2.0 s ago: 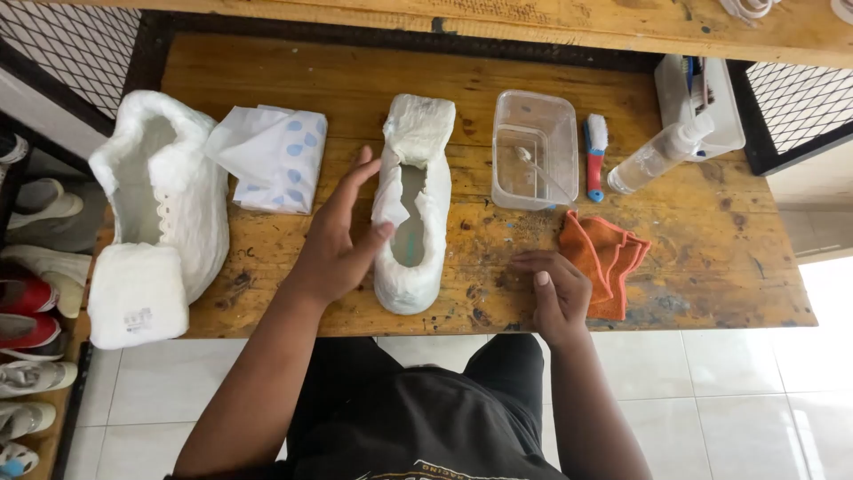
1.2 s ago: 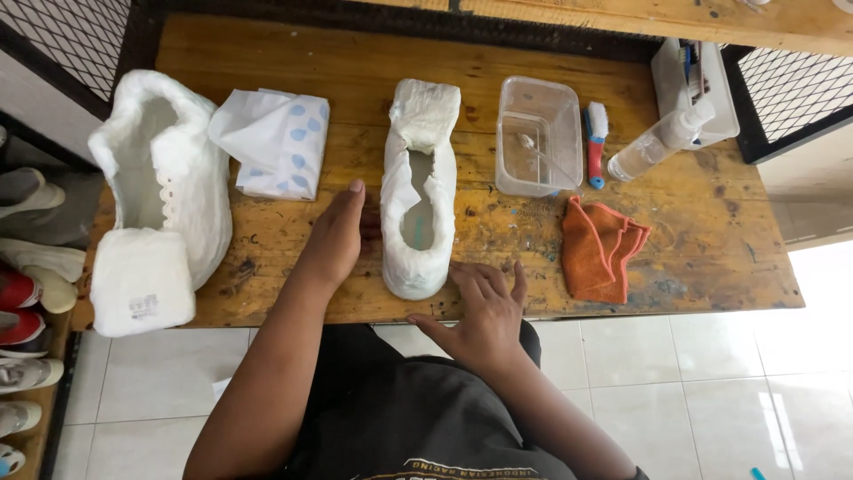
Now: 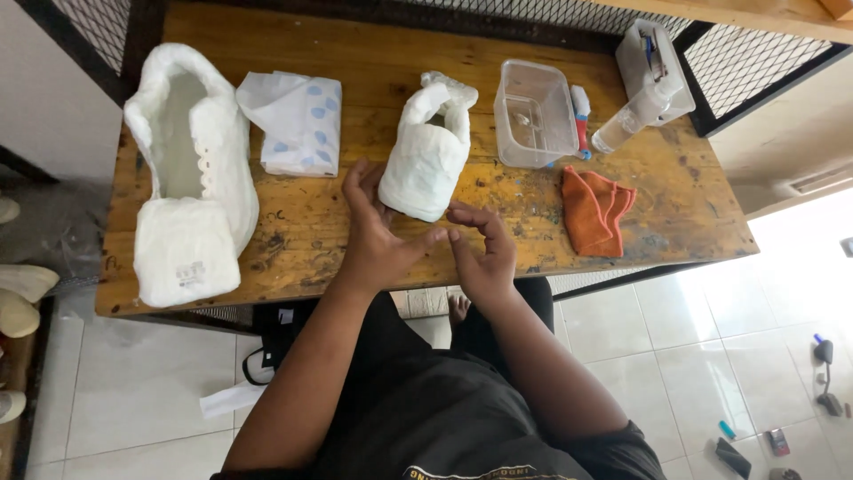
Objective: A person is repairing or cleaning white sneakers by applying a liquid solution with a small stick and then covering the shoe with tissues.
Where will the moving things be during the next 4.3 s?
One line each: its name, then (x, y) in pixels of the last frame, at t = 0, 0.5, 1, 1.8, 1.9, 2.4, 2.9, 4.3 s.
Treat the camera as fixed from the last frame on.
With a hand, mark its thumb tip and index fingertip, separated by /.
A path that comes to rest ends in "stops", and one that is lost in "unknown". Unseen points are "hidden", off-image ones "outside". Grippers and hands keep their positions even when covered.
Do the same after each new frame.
white tissue-covered sneaker: (428, 149) (421, 140) (410, 125) (442, 155) (441, 158) (440, 166) (437, 178) (438, 176)
clear-handled toothbrush: (540, 135) (540, 135) (540, 135) (559, 135) (559, 136) (566, 122) (498, 161) (514, 164)
left hand: (447, 236)/(363, 158) (436, 207)/(378, 150) (409, 187)/(366, 132) (430, 230)/(392, 142) (432, 231)/(393, 145) (416, 227)/(384, 155) (424, 250)/(386, 170) (420, 248)/(385, 167)
right hand: (450, 228)/(458, 219) (440, 231)/(441, 215) (569, 139)/(586, 128) (590, 148)/(585, 141) (595, 147)/(591, 143) (605, 132)/(599, 129) (555, 152)/(537, 139) (551, 178)/(543, 166)

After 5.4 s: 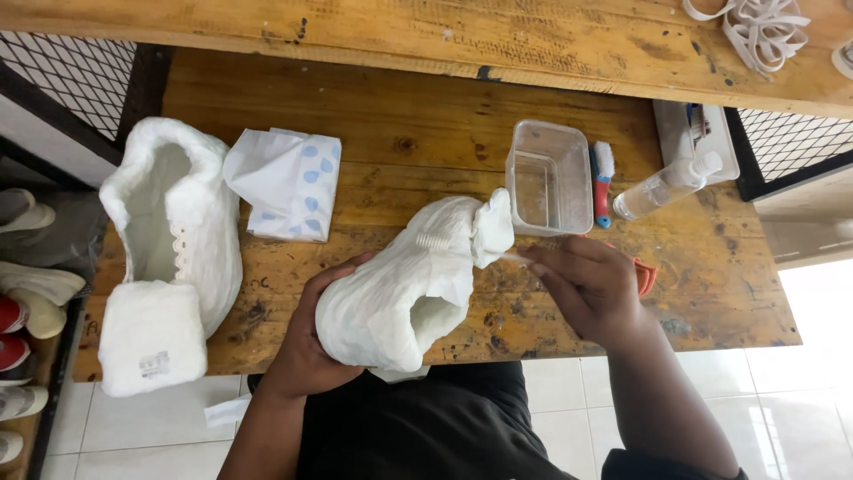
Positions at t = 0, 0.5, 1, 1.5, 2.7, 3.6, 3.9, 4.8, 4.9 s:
white tissue-covered sneaker: (407, 287) (406, 283) (395, 265) (393, 267) (387, 261) (389, 258) (393, 259) (404, 269) (405, 269)
clear-handled toothbrush: (486, 252) (497, 242) (505, 266) (477, 254) (464, 233) (456, 250) (462, 250) (568, 200) (567, 202)
left hand: (380, 360)/(352, 271) (378, 361)/(350, 268) (371, 338)/(334, 251) (364, 337)/(329, 249) (352, 326)/(318, 243) (354, 324)/(320, 242) (356, 326)/(321, 241) (360, 342)/(337, 253) (360, 346)/(338, 254)
right hand: (538, 265)/(525, 249) (536, 259)/(527, 246) (544, 285)/(534, 276) (522, 259)/(514, 255) (498, 251)/(492, 240) (489, 270)/(478, 265) (496, 267)/(482, 263) (589, 227)/(583, 208) (588, 224)/(579, 207)

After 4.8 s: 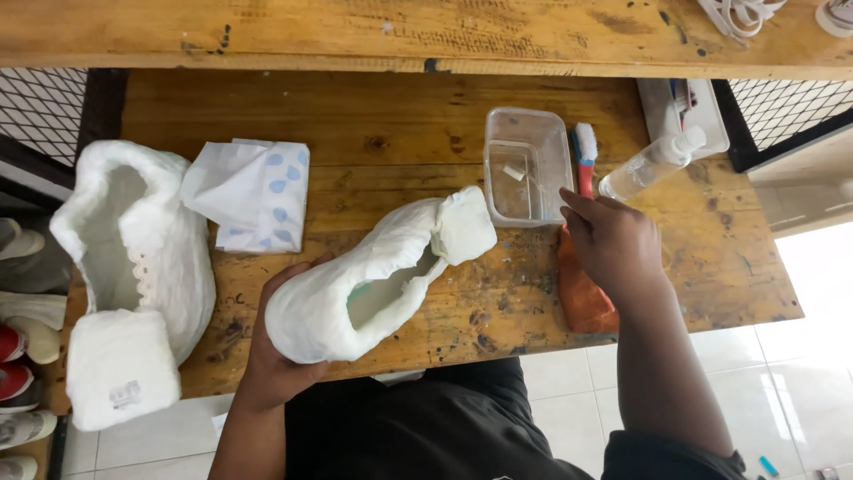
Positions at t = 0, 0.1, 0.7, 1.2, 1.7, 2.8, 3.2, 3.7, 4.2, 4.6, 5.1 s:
clear-handled toothbrush: (549, 188) (549, 191) (488, 257) (467, 263) (470, 258) (483, 268) (441, 255) (466, 237) (429, 249) (418, 257) (465, 214)
left hand: (334, 358)/(304, 266) (334, 362)/(305, 267) (343, 367)/(307, 269) (342, 358)/(308, 265) (344, 366)/(309, 268) (347, 371)/(308, 268) (351, 378)/(311, 277) (343, 368)/(309, 273) (332, 350)/(300, 265) (316, 334)/(303, 269) (281, 294)/(302, 253)
right hand: (573, 215)/(566, 196) (572, 212)/(562, 194) (526, 277)/(520, 282) (496, 292)/(491, 271) (510, 282)/(498, 266) (510, 289)/(502, 284) (498, 253)/(474, 245) (523, 243)/(507, 226) (489, 240)/(473, 245) (481, 245)/(462, 254) (526, 236)/(517, 232)

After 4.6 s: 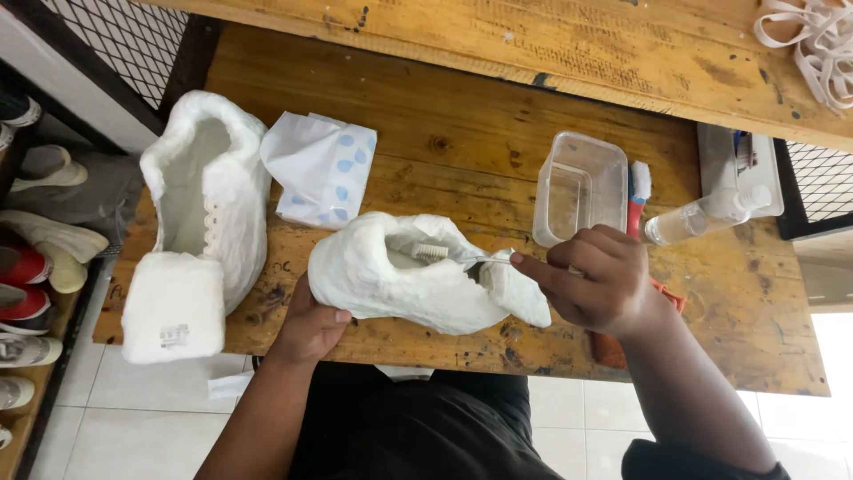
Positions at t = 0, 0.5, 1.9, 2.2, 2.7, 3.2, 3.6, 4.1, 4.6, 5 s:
white tissue-covered sneaker: (418, 273) (406, 277) (407, 282) (414, 285) (413, 286) (417, 283) stops
clear-handled toothbrush: (477, 257) (524, 226) (515, 263) (505, 263) (495, 278) (495, 294) (487, 313) (476, 338) (479, 333) (502, 322)
left hand: (350, 314)/(348, 249) (322, 269)/(346, 234) (380, 184)/(401, 202) (386, 188)/(406, 201) (385, 192)/(402, 191) (390, 187)/(400, 197) (397, 181)/(404, 194) (401, 190)/(409, 210) (410, 193)/(415, 215) (403, 186)/(412, 202)
right hand: (543, 258)/(522, 264) (583, 258)/(573, 253) (569, 279)/(554, 267) (543, 272)/(534, 267) (523, 281)/(515, 280) (529, 301)/(513, 300) (520, 322)/(506, 320) (510, 350)/(497, 346) (515, 342)/(500, 340) (512, 328)/(514, 317)

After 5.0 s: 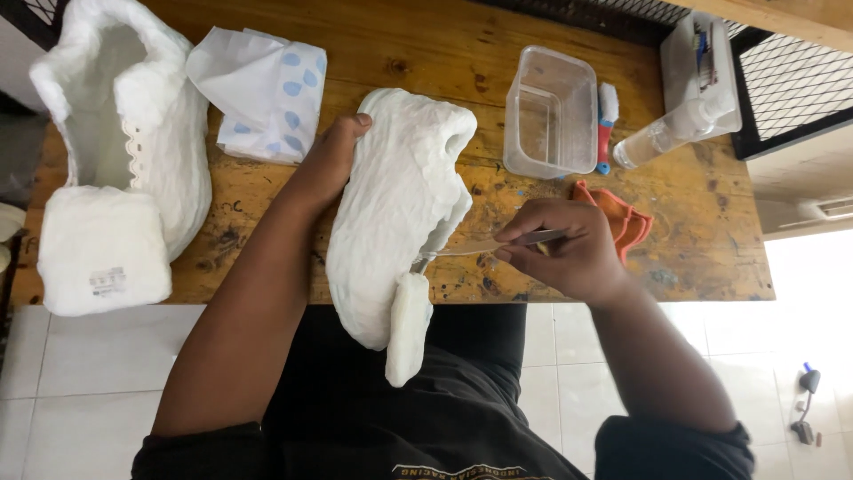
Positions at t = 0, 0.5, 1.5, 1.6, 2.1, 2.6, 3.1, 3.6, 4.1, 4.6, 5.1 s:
clear-handled toothbrush: (486, 245) (464, 217) (502, 193) (531, 177) (585, 133) (569, 137) (565, 197) (472, 248) (454, 236) (457, 235) (523, 196)
left hand: (369, 109)/(379, 134) (372, 109)/(381, 145) (362, 111)/(374, 148) (364, 111)/(387, 140) (361, 111)/(368, 140) (357, 110)/(364, 139) (364, 107)/(376, 138) (372, 102)/(381, 140) (375, 107)/(383, 152) (372, 111)/(377, 156) (361, 106)/(372, 142)
right hand: (497, 251)/(499, 239) (496, 180)/(478, 196) (561, 143)/(544, 156) (599, 140)/(582, 150) (613, 141)/(612, 139) (601, 140)/(594, 146) (656, 198)/(631, 228) (507, 261)/(491, 259) (482, 235)/(471, 238) (477, 232)/(472, 239) (590, 184)/(581, 197)

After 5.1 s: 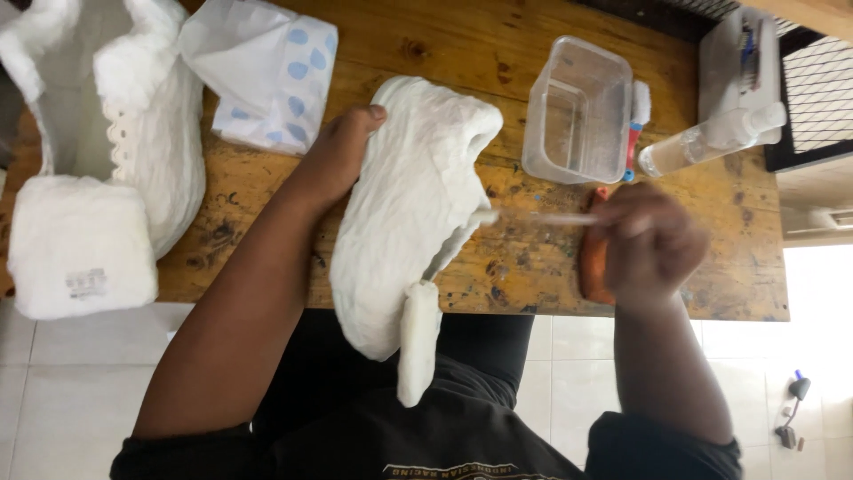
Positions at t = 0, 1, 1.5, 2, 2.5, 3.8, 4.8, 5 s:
white tissue-covered sneaker: (411, 223) (426, 180) (427, 186) (436, 181) (432, 181) (408, 189) (387, 194) (388, 193)
clear-handled toothbrush: (549, 217) (614, 133) (604, 155) (524, 222) (510, 217) (535, 190) (519, 204) (510, 212)
left hand: (376, 104)/(385, 143) (413, 50)/(407, 77) (415, 54)/(410, 91) (424, 56)/(427, 97) (420, 59)/(432, 85) (401, 67)/(396, 86) (362, 72)/(345, 88) (365, 64)/(346, 88)
right hand: (626, 211)/(616, 226) (646, 145)/(641, 141) (660, 164)/(643, 165) (566, 247)/(564, 248) (534, 243)/(528, 232) (589, 229)/(569, 225) (525, 252)/(526, 245) (519, 257)/(518, 254)

